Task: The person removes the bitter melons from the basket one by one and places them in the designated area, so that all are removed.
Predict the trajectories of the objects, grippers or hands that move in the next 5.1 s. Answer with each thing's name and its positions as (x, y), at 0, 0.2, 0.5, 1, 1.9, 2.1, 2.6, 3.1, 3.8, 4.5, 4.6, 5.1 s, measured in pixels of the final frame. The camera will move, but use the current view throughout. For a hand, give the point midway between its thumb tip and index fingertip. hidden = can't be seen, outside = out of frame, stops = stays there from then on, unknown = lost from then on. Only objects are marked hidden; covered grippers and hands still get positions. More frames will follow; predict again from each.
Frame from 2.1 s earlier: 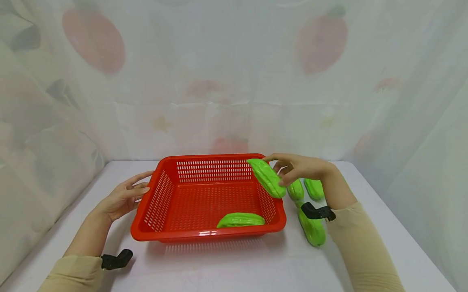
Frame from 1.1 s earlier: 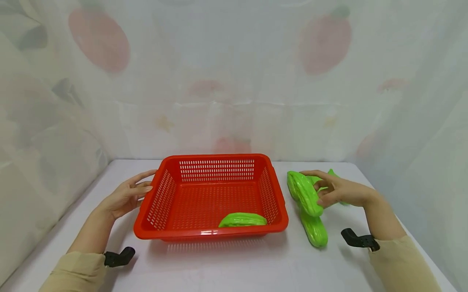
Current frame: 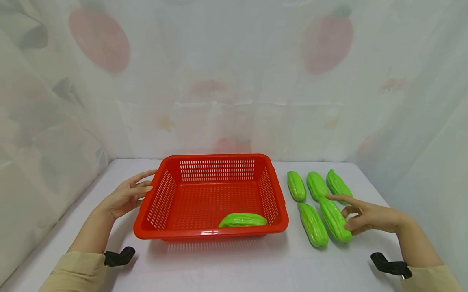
right hand: (332, 212) (334, 215) (336, 218) (337, 220) (337, 221) (338, 221) (337, 219) (338, 213) (331, 189) (303, 185) (297, 185) (272, 187)

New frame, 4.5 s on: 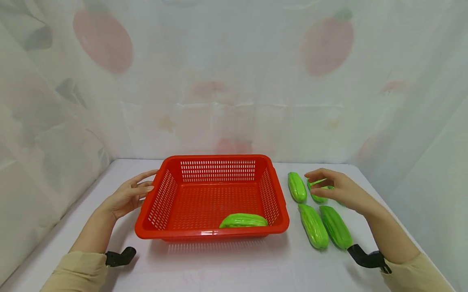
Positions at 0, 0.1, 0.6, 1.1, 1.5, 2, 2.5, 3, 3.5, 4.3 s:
right hand: (303, 186) (298, 186) (272, 188) (248, 186) (234, 194) (224, 205) (224, 213) (226, 219) stops

